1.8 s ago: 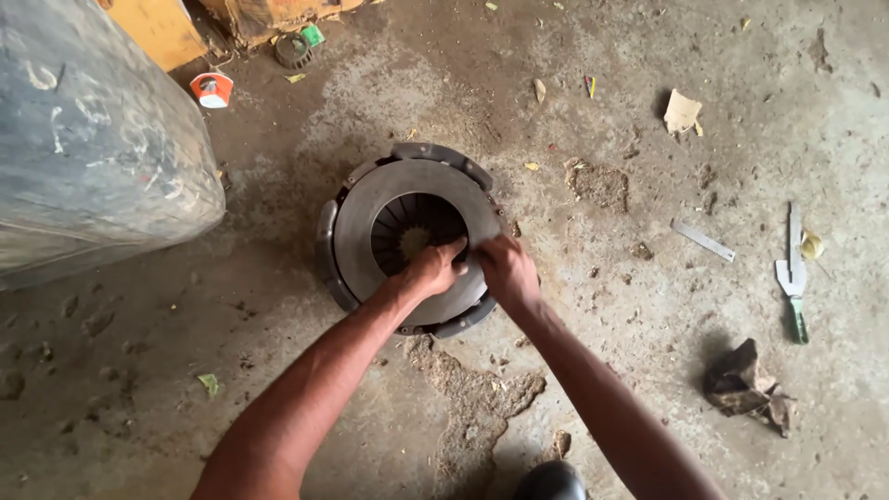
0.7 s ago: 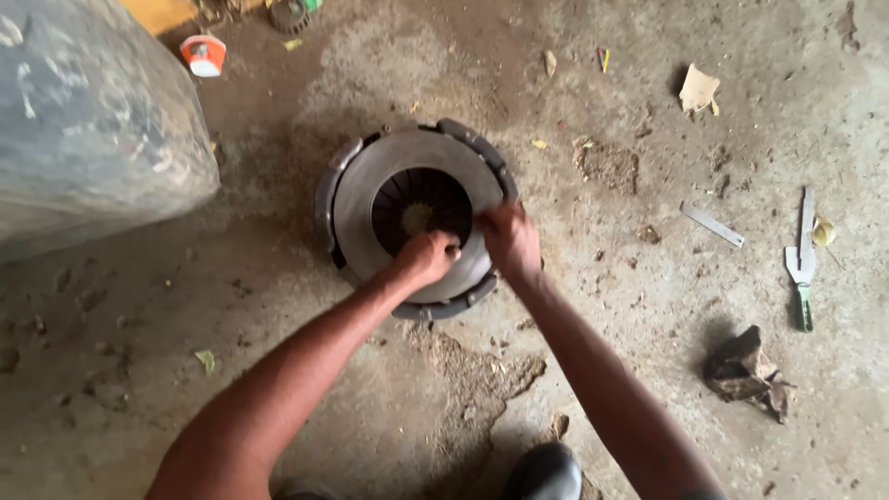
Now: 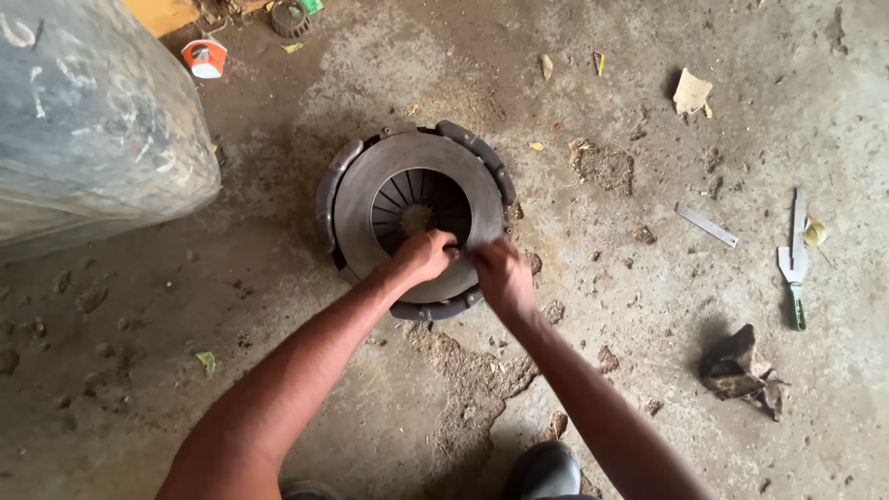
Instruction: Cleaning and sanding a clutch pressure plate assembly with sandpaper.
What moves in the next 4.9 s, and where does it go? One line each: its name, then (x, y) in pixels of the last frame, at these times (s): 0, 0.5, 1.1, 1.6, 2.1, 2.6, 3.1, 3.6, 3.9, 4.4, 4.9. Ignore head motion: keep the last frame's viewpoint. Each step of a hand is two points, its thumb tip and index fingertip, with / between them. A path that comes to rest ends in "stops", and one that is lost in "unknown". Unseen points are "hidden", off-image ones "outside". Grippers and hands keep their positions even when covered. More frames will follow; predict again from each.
small dark piece of sandpaper: (471, 256) (483, 266) (499, 229) (502, 224) (492, 190) (487, 205) (490, 200) (489, 216) (477, 188) (475, 187) (492, 194)
left hand: (456, 253)/(454, 248) (458, 254)/(454, 244) (467, 247)/(461, 239) (470, 247)/(462, 236) (469, 245)/(462, 231) (453, 271)/(458, 252) (468, 250)/(465, 244) (461, 250)/(462, 239) (463, 252)/(456, 252) (465, 252)/(460, 250) (462, 254)/(461, 244)
right hand: (477, 249)/(475, 248) (489, 253)/(486, 256) (499, 234)/(499, 235) (507, 233)/(505, 230) (495, 199)/(493, 200) (492, 215)/(489, 214) (493, 210)/(489, 212) (495, 218)/(492, 218) (482, 194)/(480, 196) (479, 188)/(478, 190) (495, 203)/(492, 204)

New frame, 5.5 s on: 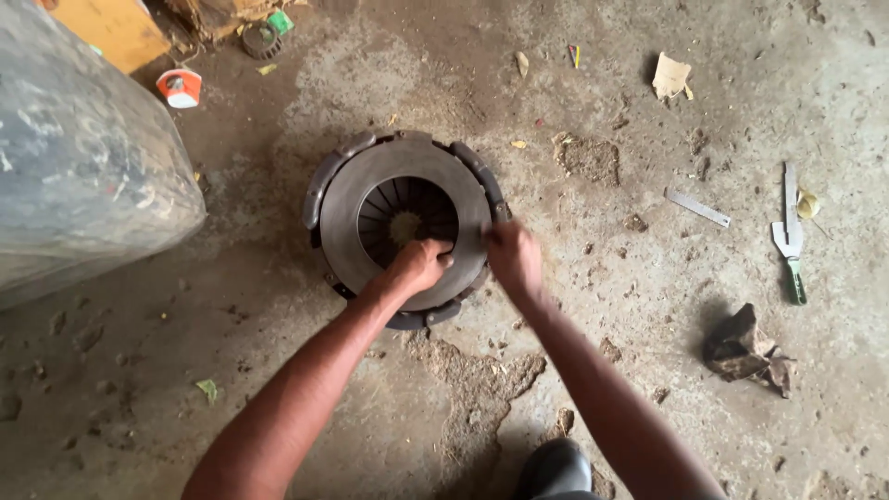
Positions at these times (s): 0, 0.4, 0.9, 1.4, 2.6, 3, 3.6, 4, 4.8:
round metal clutch pressure plate: (404, 229) (403, 228) (400, 227) (399, 227) (401, 226) (404, 226) (408, 225) (423, 225) (421, 216)
small dark piece of sandpaper: (488, 232) (492, 226) (487, 241) (488, 216) (480, 233) (470, 192) (460, 225) (468, 203) (487, 209)
left hand: (451, 259)/(451, 244) (450, 259)/(450, 246) (452, 256)/(451, 241) (452, 258)/(451, 245) (438, 271)/(441, 252) (453, 247)/(449, 241) (457, 252)/(448, 250) (442, 277)/(450, 263) (464, 251)/(460, 247)
right hand: (489, 226)/(487, 233) (492, 224)/(493, 225) (489, 238)/(490, 239) (488, 217)/(490, 219) (484, 223)/(482, 228) (484, 196)/(472, 196) (465, 221)/(462, 221) (475, 206)/(469, 208) (500, 204)/(488, 207)

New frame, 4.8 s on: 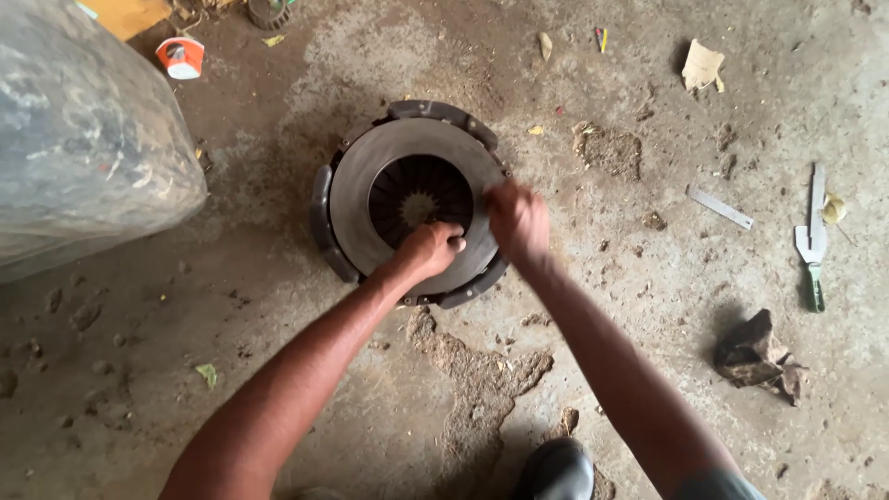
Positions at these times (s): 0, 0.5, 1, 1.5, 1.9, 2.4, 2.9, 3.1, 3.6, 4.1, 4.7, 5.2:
small dark piece of sandpaper: (485, 199) (492, 187) (476, 180) (471, 189) (463, 175) (457, 179) (462, 184) (459, 237) (460, 234) (472, 241) (487, 202) (492, 203)
left hand: (461, 242)/(457, 237) (458, 240)/(456, 235) (452, 243)/(450, 244) (446, 259)/(445, 246) (448, 244)/(439, 242) (447, 240)/(437, 245) (450, 239)/(442, 245) (449, 241)/(444, 241) (450, 243)/(451, 237) (452, 246)/(451, 242) (453, 241)/(452, 229) (454, 241)/(452, 234)
right hand: (499, 194)/(487, 196) (498, 193)/(488, 196) (483, 190)/(480, 187) (475, 193)/(469, 191) (474, 180)/(465, 178) (466, 180)/(459, 180) (471, 192)/(461, 190) (467, 223)/(458, 229) (469, 220)/(457, 226) (485, 233)/(470, 232) (492, 208)/(483, 206) (499, 206)/(489, 208)

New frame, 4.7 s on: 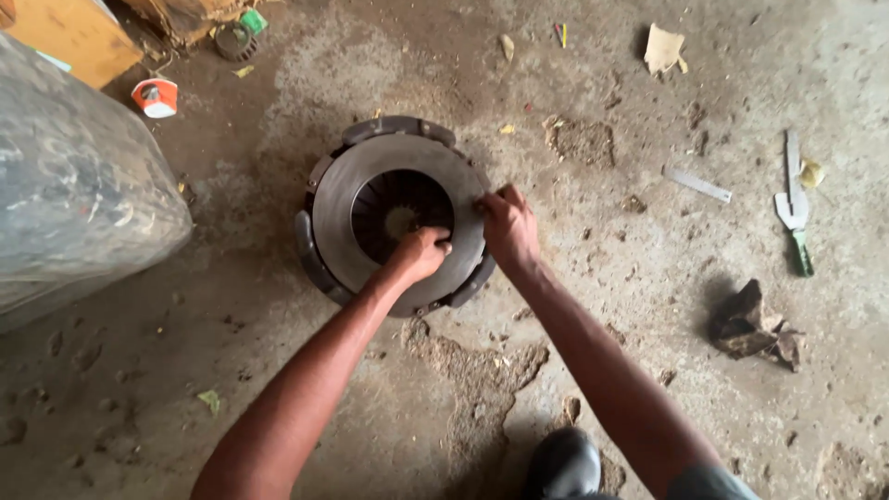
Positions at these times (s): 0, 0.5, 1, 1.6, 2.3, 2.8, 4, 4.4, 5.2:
round metal clutch pressure plate: (399, 218) (401, 218) (400, 220) (404, 224) (401, 230) (411, 232) (410, 221) stops
small dark piece of sandpaper: (481, 206) (486, 205) (486, 208) (475, 246) (464, 204) (461, 206) (458, 256) (453, 261) (457, 253)
left hand: (452, 247)/(449, 234) (453, 246)/(450, 239) (452, 247)/(449, 234) (449, 259)/(453, 240) (462, 247)/(451, 228) (454, 267)/(455, 246) (432, 265)/(451, 253) stops
right hand: (486, 211)/(477, 210) (493, 208)/(484, 211) (487, 212)/(487, 212) (481, 242)/(477, 242) (470, 204)/(465, 203) (465, 216)/(463, 215) (471, 244)/(456, 245) stops

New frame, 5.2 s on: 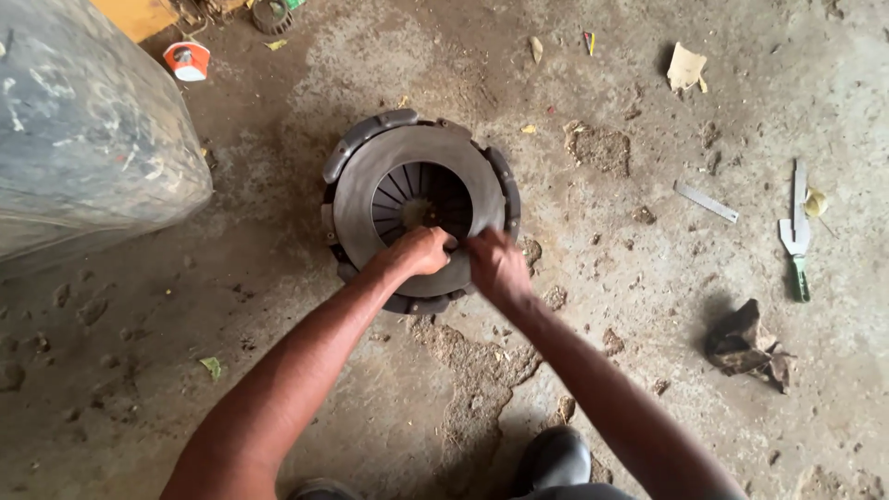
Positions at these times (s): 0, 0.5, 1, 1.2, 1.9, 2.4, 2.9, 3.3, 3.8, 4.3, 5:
small dark piece of sandpaper: (469, 243) (482, 213) (477, 218) (469, 240) (468, 243) (466, 256) (491, 243) (488, 246) (496, 244) (501, 214) (492, 237)
left hand: (444, 256)/(457, 243) (448, 257)/(451, 244) (450, 254)/(448, 247) (450, 254)/(449, 247) (449, 253)/(450, 248) (451, 253)/(453, 237) (457, 251)/(463, 227) (452, 253)/(462, 225) (449, 257)/(465, 234) (450, 258)/(457, 242) (469, 251)/(473, 230)
right hand: (481, 240)/(468, 240) (489, 215)/(479, 214) (485, 222)/(476, 222) (479, 235)/(471, 232) (482, 237)/(473, 240) (477, 247)/(469, 245) (500, 238)/(492, 239) (493, 238)/(493, 238) (495, 237)/(489, 234) (505, 215)/(495, 214) (494, 227)/(491, 230)

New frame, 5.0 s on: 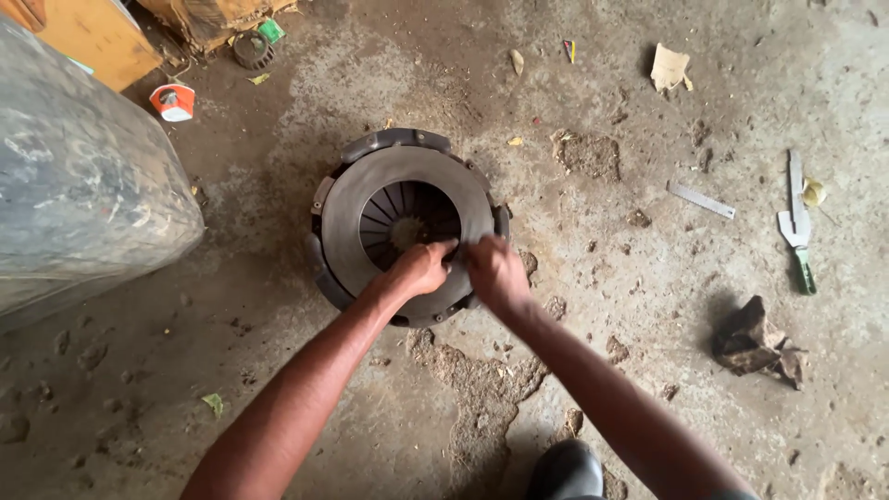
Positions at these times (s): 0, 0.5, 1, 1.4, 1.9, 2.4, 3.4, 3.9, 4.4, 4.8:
small dark piece of sandpaper: (468, 250) (466, 262) (471, 252) (475, 259) (471, 254) (465, 236) (462, 207) (447, 219) (453, 227) (447, 210)
left hand: (449, 265)/(453, 244) (446, 269)/(450, 242) (446, 260)/(453, 238) (437, 264)/(449, 246) (442, 271)/(450, 252) (451, 265)/(448, 251) (418, 275)/(441, 259) (433, 266)/(437, 250) stops
right hand: (469, 240)/(466, 243) (472, 248)/(469, 254) (481, 240)/(473, 241) (481, 247)/(476, 256) (476, 245)/(472, 247) (470, 231)/(466, 233) (485, 227)/(460, 198) (472, 236)/(444, 213) (479, 244)/(451, 215) (478, 253)/(451, 205)

